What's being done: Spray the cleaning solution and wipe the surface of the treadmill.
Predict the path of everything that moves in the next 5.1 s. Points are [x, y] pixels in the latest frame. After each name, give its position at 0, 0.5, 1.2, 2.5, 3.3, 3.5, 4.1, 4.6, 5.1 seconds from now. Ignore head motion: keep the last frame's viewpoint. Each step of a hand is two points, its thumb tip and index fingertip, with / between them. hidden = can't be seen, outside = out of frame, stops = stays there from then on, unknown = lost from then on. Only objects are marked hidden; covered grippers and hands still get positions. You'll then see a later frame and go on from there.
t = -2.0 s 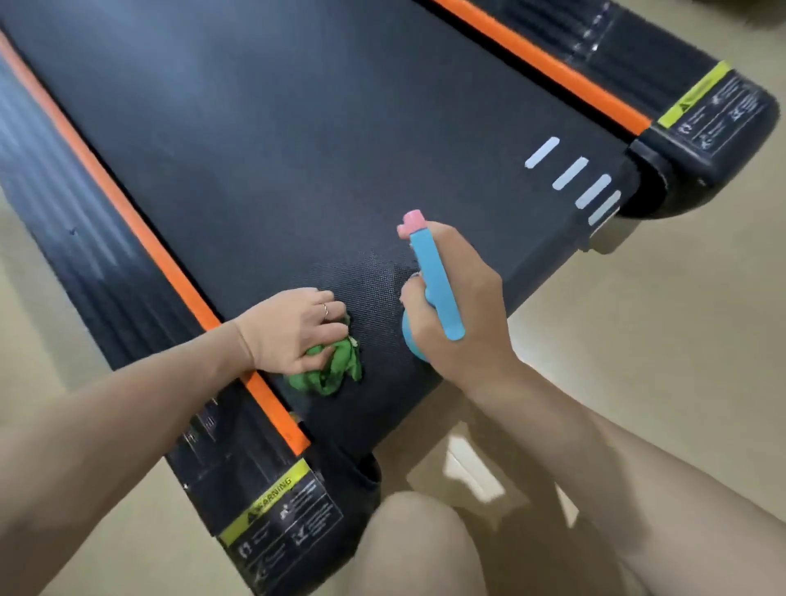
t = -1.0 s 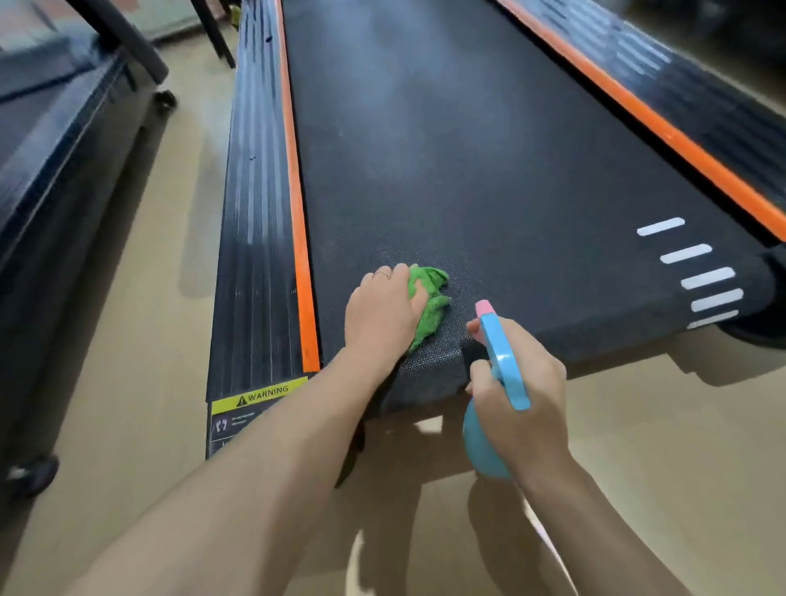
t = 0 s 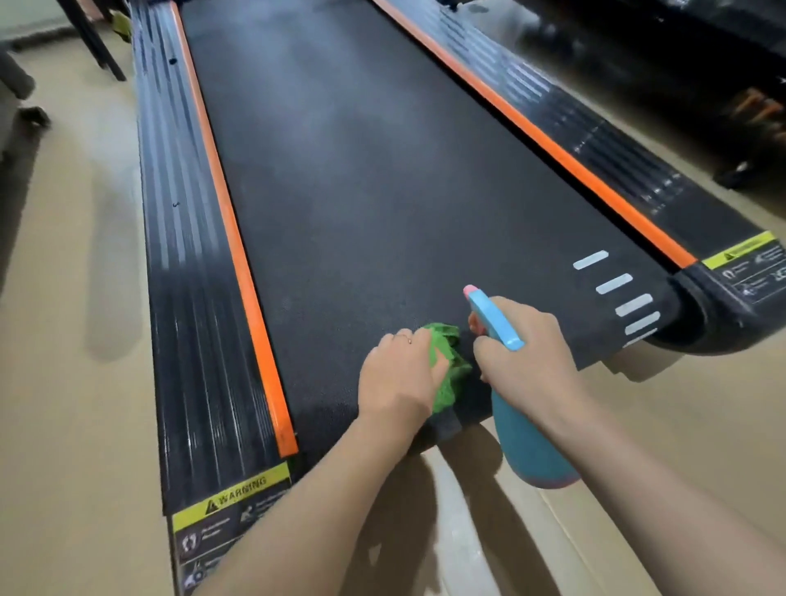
green cleaning cloth: [445, 364] [430, 355] [413, 343] [475, 293] [448, 300] [362, 339] [379, 393] [288, 518] [264, 583]
blue spray bottle with pink nozzle: [522, 406] [578, 377] [666, 434] [635, 396] [618, 394] [613, 407] [640, 457] [626, 564] outside
left hand: [440, 354]/[423, 350] [415, 347]/[404, 359] [401, 329]/[388, 342] [503, 277]/[489, 286] [446, 283]/[431, 283] [355, 323]/[342, 333] [363, 392]/[345, 393] [233, 500]/[254, 502] [219, 556]/[259, 526]
right hand: [492, 348]/[484, 335] [534, 331]/[519, 324] [613, 384]/[594, 373] [597, 341]/[583, 331] [574, 341]/[573, 333] [564, 357]/[562, 347] [593, 401]/[568, 382] [548, 510]/[557, 502] [461, 557]/[471, 545]

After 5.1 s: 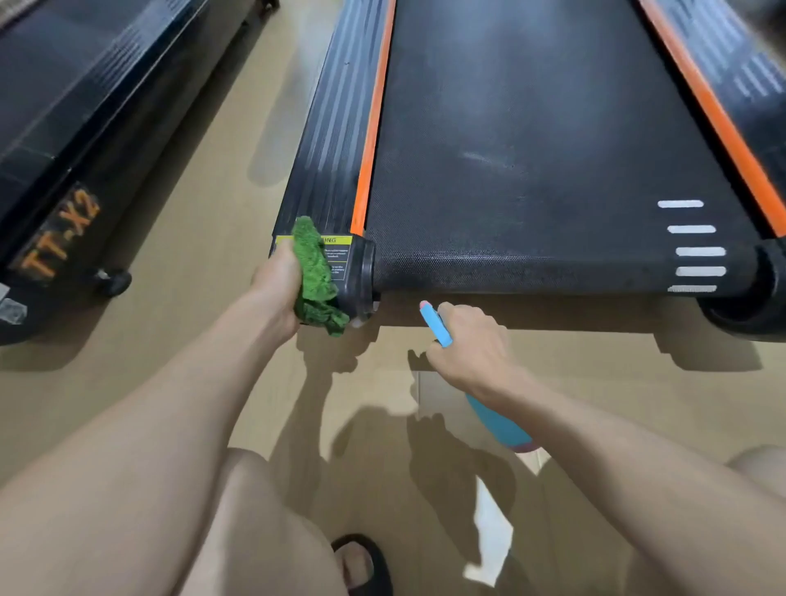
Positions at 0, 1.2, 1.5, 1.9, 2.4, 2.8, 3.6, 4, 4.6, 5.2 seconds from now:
green cleaning cloth: [314, 276] [386, 290] [399, 294] [443, 293] [429, 289] [397, 286] [462, 294] [422, 296] [418, 271] [393, 277]
blue spray bottle with pink nozzle: [485, 399] [526, 403] [564, 398] [651, 408] [628, 412] [530, 405] [661, 393] [619, 356] [693, 314] [654, 310]
left hand: [301, 234]/[323, 251] [386, 249]/[392, 271] [401, 250]/[407, 273] [446, 257]/[449, 274] [427, 260]/[437, 271] [389, 258]/[406, 267] [445, 267]/[464, 275] [407, 288]/[421, 282] [414, 283]/[408, 294] [376, 281]/[396, 271]
right hand: [438, 340]/[448, 332] [477, 344]/[484, 337] [525, 333]/[534, 329] [622, 331]/[633, 331] [580, 342]/[594, 338] [488, 342]/[498, 338] [612, 315]/[623, 314] [568, 295]/[568, 289] [632, 256]/[648, 247] [588, 249]/[607, 242]

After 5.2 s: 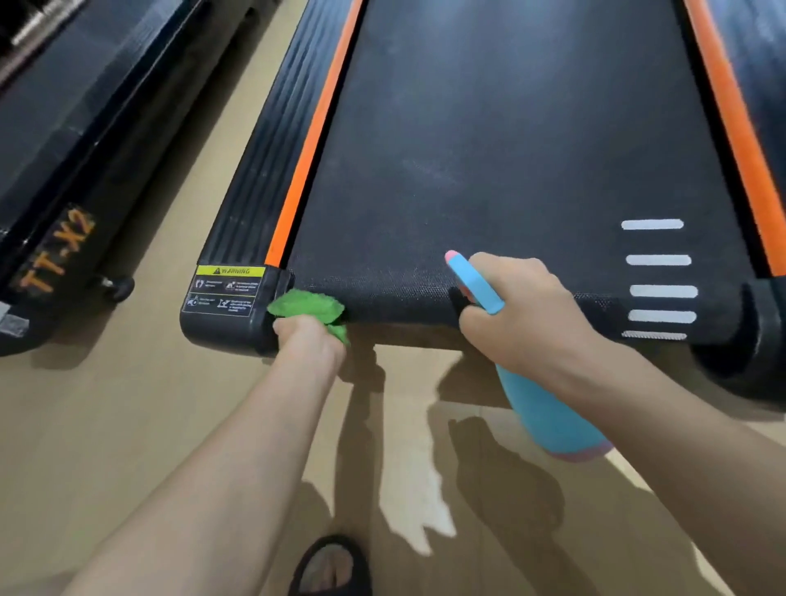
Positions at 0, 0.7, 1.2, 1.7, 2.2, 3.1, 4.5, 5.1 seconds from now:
green cleaning cloth: [309, 308] [483, 295] [364, 311] [575, 284] [572, 257] [678, 270] [451, 275] [460, 273]
blue spray bottle with pink nozzle: [538, 387] [654, 425] [631, 412] [761, 443] outside outside [734, 423] [751, 485]
left hand: [289, 314]/[311, 303] [477, 294]/[488, 305] [359, 325]/[366, 330] [537, 276]/[564, 288] [595, 288]/[573, 291] [667, 286]/[649, 285] [460, 274]/[435, 282] [475, 275]/[450, 280]
right hand: [474, 302]/[490, 298] [586, 329]/[599, 322] [565, 318]/[572, 310] [696, 329]/[711, 335] [718, 324]/[726, 324] [784, 320]/[767, 315] [695, 309]/[665, 295] [668, 356]/[667, 365]

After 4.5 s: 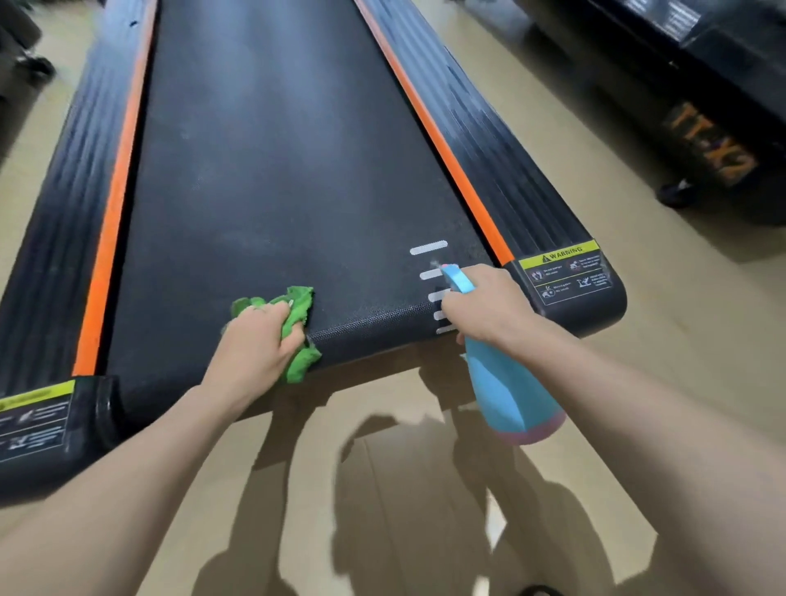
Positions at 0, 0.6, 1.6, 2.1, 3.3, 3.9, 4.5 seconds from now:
green cleaning cloth: [290, 326] [298, 322] [295, 320] [350, 315] [447, 290] [467, 286] [475, 285]
blue spray bottle with pink nozzle: [501, 369] [520, 406] [535, 432] [580, 380] [606, 330] [594, 323] [599, 317]
left hand: [298, 323]/[277, 337] [312, 320]/[291, 331] [308, 327]/[292, 333] [351, 301]/[336, 321] [457, 270]/[446, 277] [473, 261]/[457, 269] [475, 267]/[461, 273]
right hand: [455, 300]/[441, 296] [453, 338]/[457, 344] [472, 363]/[473, 357] [506, 311]/[516, 311] [537, 271]/[562, 265] [539, 266]/[544, 267] [546, 257]/[550, 258]

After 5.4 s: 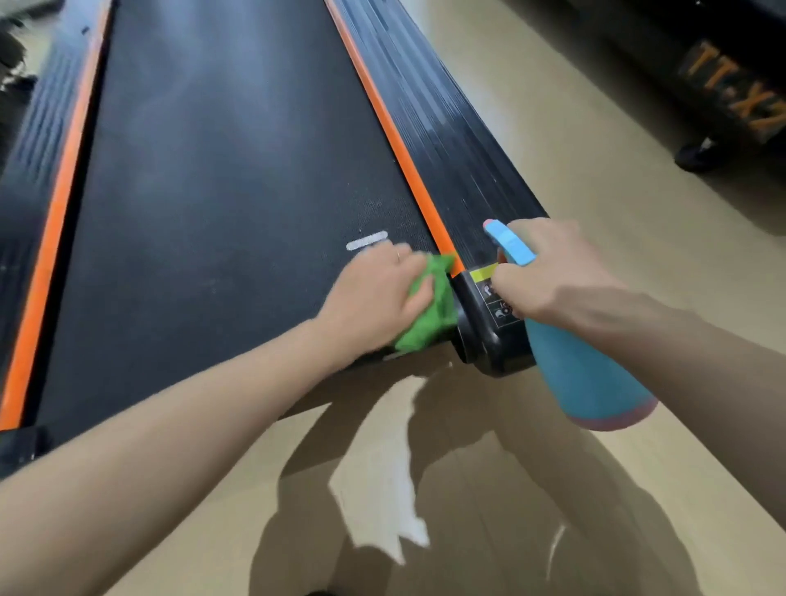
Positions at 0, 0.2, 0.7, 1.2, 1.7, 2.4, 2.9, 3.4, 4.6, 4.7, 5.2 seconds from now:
green cleaning cloth: [426, 305] [427, 317] [409, 240] [427, 271] [435, 258] [408, 296] [397, 296] [280, 330] [369, 304] [309, 331] [179, 406]
blue spray bottle with pink nozzle: [577, 348] [541, 339] [561, 341] [540, 337] [548, 341] [558, 365] [541, 370] [538, 380] [533, 444] [530, 468] [463, 498]
left hand: [423, 275]/[403, 285] [430, 295]/[410, 303] [398, 210]/[385, 228] [412, 243]/[400, 260] [425, 240]/[413, 260] [411, 269]/[396, 289] [383, 274]/[381, 294] [269, 308]/[253, 335] [357, 281]/[339, 300] [301, 304]/[284, 327] [140, 387]/[147, 420]
right hand: [512, 272]/[517, 267] [473, 266]/[483, 268] [498, 264]/[502, 257] [476, 263]/[481, 262] [478, 269]/[487, 267] [477, 288]/[485, 282] [465, 292]/[475, 288] [458, 301]/[471, 301] [443, 362]/[461, 357] [442, 383]/[460, 380] [402, 419]/[408, 414]

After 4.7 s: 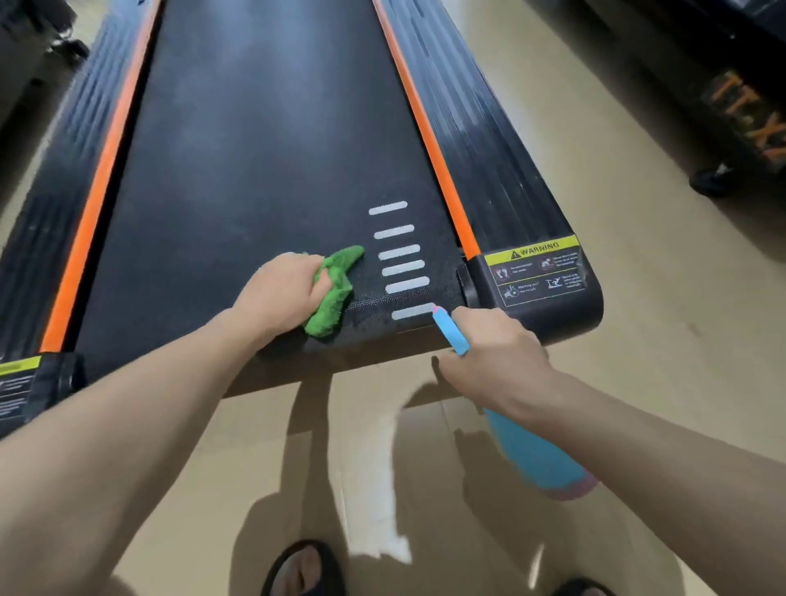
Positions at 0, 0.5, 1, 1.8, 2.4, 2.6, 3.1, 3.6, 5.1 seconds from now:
green cleaning cloth: [332, 292] [212, 341] [48, 301] [54, 342] [294, 315] [387, 316] [327, 331] [325, 331] [323, 340]
blue spray bottle with pink nozzle: [522, 424] [457, 451] [349, 487] [364, 462] [464, 448] [495, 413] [456, 414] [451, 405] [403, 396]
left hand: [327, 267]/[310, 286] [182, 318]/[184, 349] outside/[29, 285] outside/[27, 330] [265, 282]/[260, 311] [402, 327]/[379, 322] [320, 335]/[320, 343] [337, 324]/[324, 332] [297, 334]/[313, 322]
right hand: [450, 346]/[467, 341] [410, 377]/[416, 373] [282, 427]/[290, 423] [310, 399]/[311, 396] [420, 366]/[429, 367] [463, 327]/[473, 329] [411, 339]/[419, 329] [413, 334]/[424, 333] [362, 339]/[379, 333]

